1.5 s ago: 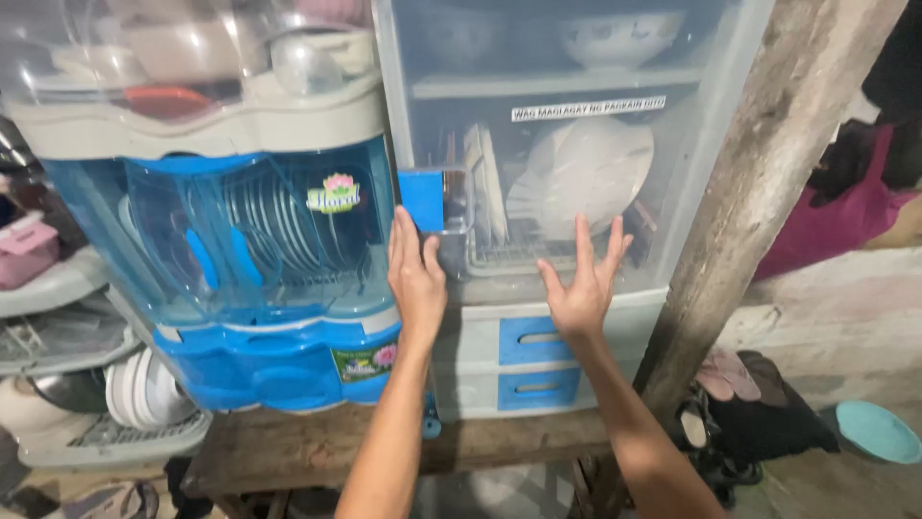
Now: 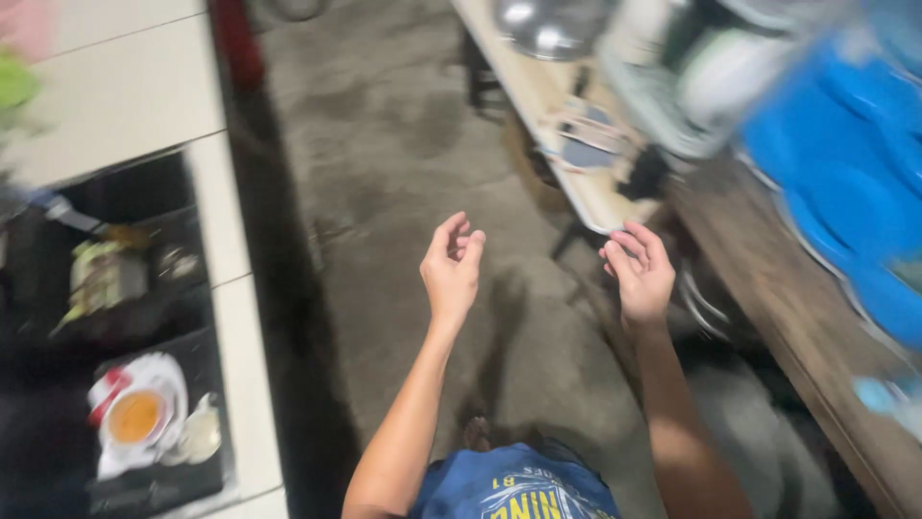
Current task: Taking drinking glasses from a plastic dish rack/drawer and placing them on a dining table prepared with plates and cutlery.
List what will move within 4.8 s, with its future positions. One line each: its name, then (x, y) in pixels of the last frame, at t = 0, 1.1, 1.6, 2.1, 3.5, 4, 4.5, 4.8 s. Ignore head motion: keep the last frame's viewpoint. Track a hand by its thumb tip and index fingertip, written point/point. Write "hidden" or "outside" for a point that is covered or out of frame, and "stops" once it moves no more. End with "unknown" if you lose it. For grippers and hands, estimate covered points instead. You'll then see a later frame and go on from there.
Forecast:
blue plastic dish cabinet drawer: (843, 202) (843, 202) (843, 202) (859, 195) (881, 113) stops
clear patterned drinking glass: hidden hidden hidden hidden outside (917, 219) (862, 270) (870, 291)
left hand: (478, 234)/(462, 214) (741, 151)/(740, 144) (768, 162)/(768, 161) (789, 143)/(794, 132) (902, 183)/outside (818, 211)/(866, 178) (879, 223)/outside (890, 220)/outside
right hand: (611, 247)/(627, 222) (830, 238)/(848, 245) (866, 249)/(849, 247) (847, 250)/(834, 242) (876, 229)/(850, 211) (913, 222)/outside (841, 265)/(921, 264) (845, 284)/outside

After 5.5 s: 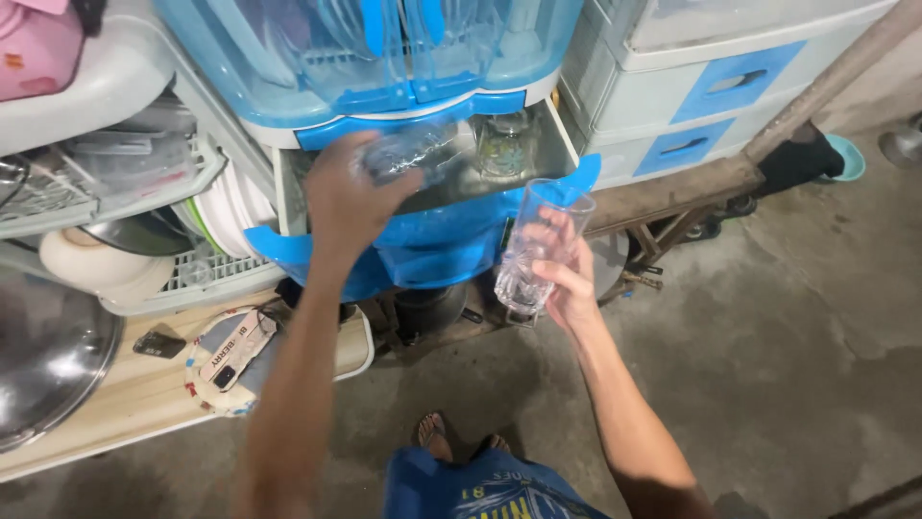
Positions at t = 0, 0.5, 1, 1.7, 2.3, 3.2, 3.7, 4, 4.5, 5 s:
clear patterned drinking glass: (542, 248) (629, 290) (795, 514) outside outside outside outside outside outside outside
clear patterned drinking glass: (415, 153) (499, 258) (701, 341) (911, 395) outside outside outside outside outside outside
left hand: (419, 183)/(381, 142) (528, 316)/(509, 252) (700, 390)/(714, 336) (914, 441)/outside outside outside outside outside outside outside
right hand: (540, 269)/(543, 211) (602, 313)/(637, 258) (759, 488)/(844, 508) outside outside outside outside outside outside outside

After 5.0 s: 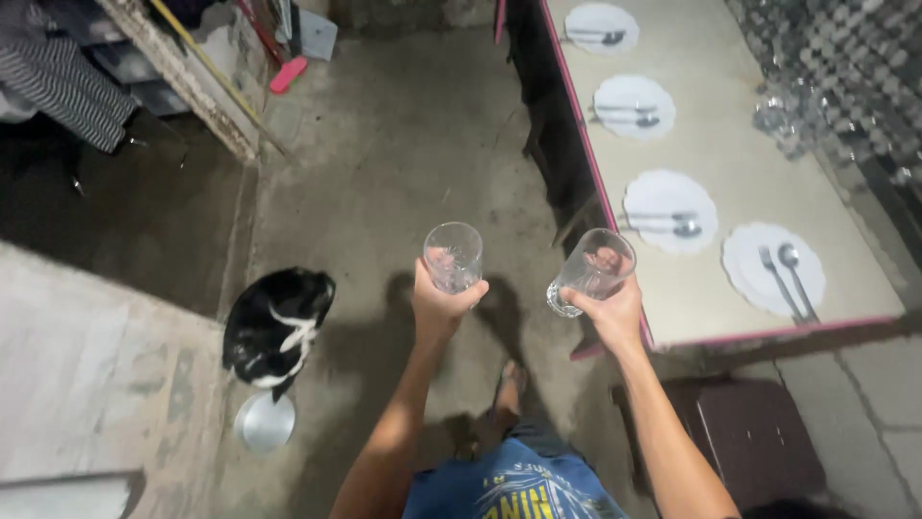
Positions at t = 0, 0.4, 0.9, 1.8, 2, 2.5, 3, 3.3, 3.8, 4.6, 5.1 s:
clear patterned drinking glass: (591, 271) (601, 154) (679, 120) (793, 186) (802, 195) (818, 201) (822, 208) (827, 211) (827, 211) hidden hidden
clear patterned drinking glass: (452, 258) (481, 140) (586, 58) (732, 114) (740, 139) (738, 187) (742, 195) (752, 200) (752, 200) hidden hidden
left hand: (482, 281)/(445, 252) (505, 152)/(475, 135) (601, 69)/(586, 47) (736, 122)/(740, 98) (744, 143)/(751, 123) (746, 188)/(759, 168) (750, 197)/(765, 175) (735, 183)/(763, 165) (763, 106)/(780, 93) (687, 395)/(699, 411) outside
right hand: (563, 290)/(602, 249) (578, 162)/(609, 133) (652, 107)/(695, 94) (778, 152)/(824, 172) (790, 162)/(833, 183) (809, 173)/(849, 190) (812, 180)/(854, 197) (810, 197)/(862, 212) (795, 181)/(823, 194) (547, 427)/(535, 458) outside

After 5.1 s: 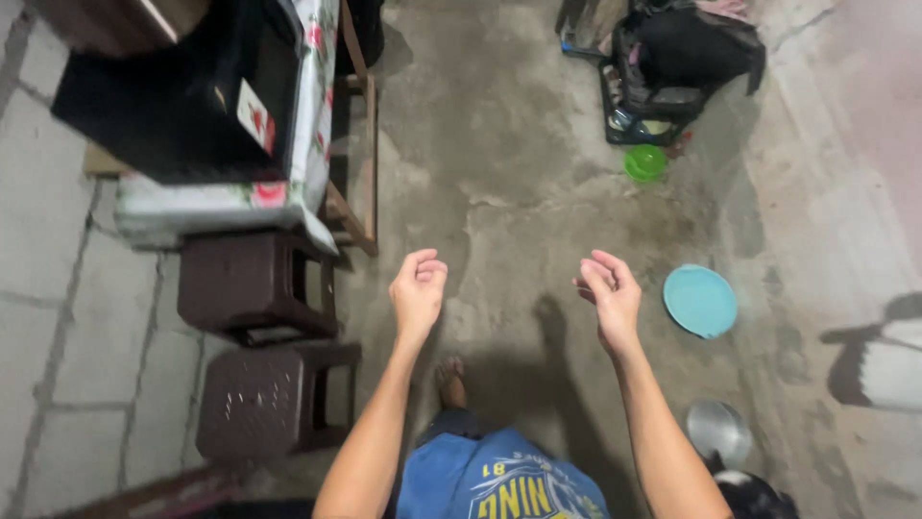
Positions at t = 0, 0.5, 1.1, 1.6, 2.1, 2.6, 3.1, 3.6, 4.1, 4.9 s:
left hand: (438, 269)/(433, 254) (441, 60)/(433, 53) outside outside outside outside outside outside outside outside
right hand: (587, 267)/(593, 252) (553, 73)/(559, 67) outside outside outside outside outside outside outside outside

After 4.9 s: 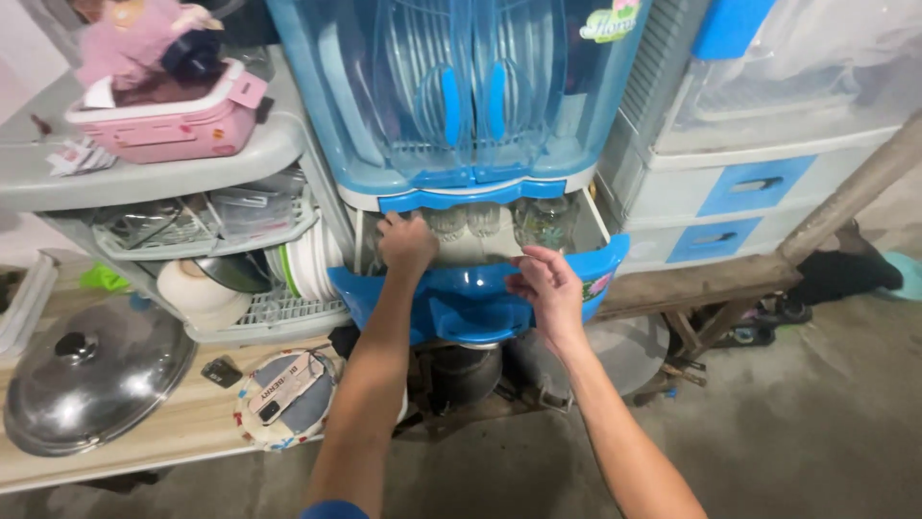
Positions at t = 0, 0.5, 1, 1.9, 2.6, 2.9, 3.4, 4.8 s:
clear patterned drinking glass: hidden (444, 235) (494, 254) (592, 339) (774, 409) (701, 327) (560, 281) (586, 281)
greenish glass cup: (543, 223) (543, 223) (543, 223) (543, 223) (543, 223) (543, 223) (543, 223) (524, 192)
left hand: (423, 233)/(416, 221) (451, 258)/(453, 217) (500, 297)/(469, 253) (596, 390)/(579, 350) (745, 448)/(750, 393) (688, 368)/(689, 322) (559, 329)/(538, 284) (536, 220)/(497, 182)
right hand: (529, 263)/(525, 249) (521, 282)/(517, 270) (548, 258)/(520, 271) (583, 369)/(604, 319) (736, 414)/(803, 393) (675, 352)/(716, 305) (550, 314)/(565, 253) (574, 303)/(591, 250)

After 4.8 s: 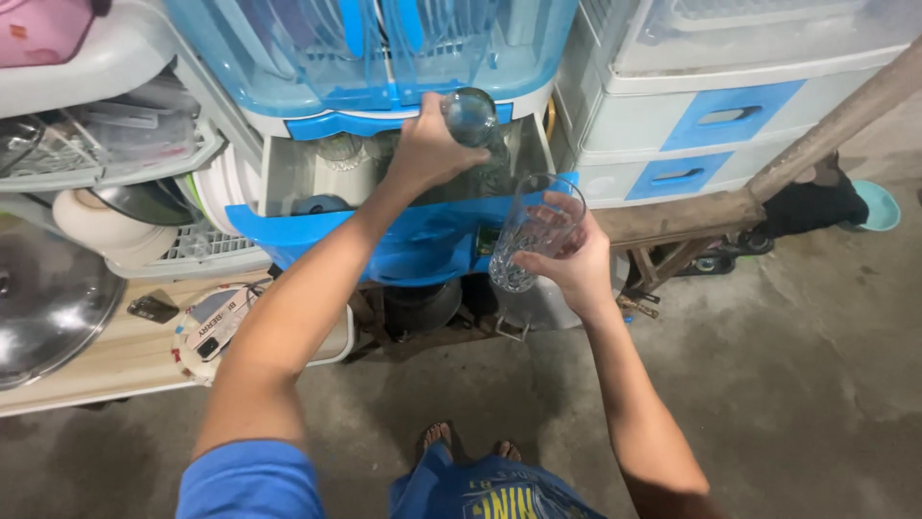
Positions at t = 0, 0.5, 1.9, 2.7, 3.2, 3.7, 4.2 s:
blue plastic dish cabinet drawer: (418, 223) (418, 223) (418, 223) (418, 223) (418, 205) (415, 167) (411, 159)
clear patterned drinking glass: (536, 234) (527, 239) (523, 247) (498, 259) (500, 245) (484, 189) (523, 210)
clear patterned drinking glass: hidden hidden (463, 149) (425, 252) (385, 259) (388, 198) (428, 218)
greenish glass cup: (471, 121) (440, 161) hidden (424, 159) (424, 159) hidden hidden
left hand: (486, 156)/(442, 106) (443, 192)/(429, 129) (455, 171)/(452, 114) (427, 288)/(383, 249) (420, 302)/(388, 249) (412, 241)/(387, 187) (440, 260)/(419, 209)
right hand: (520, 258)/(545, 196) (512, 266)/(536, 205) (507, 271)/(530, 214) (484, 280)/(498, 230) (479, 272)/(504, 221) (463, 211)/(487, 162) (502, 230)/(530, 186)

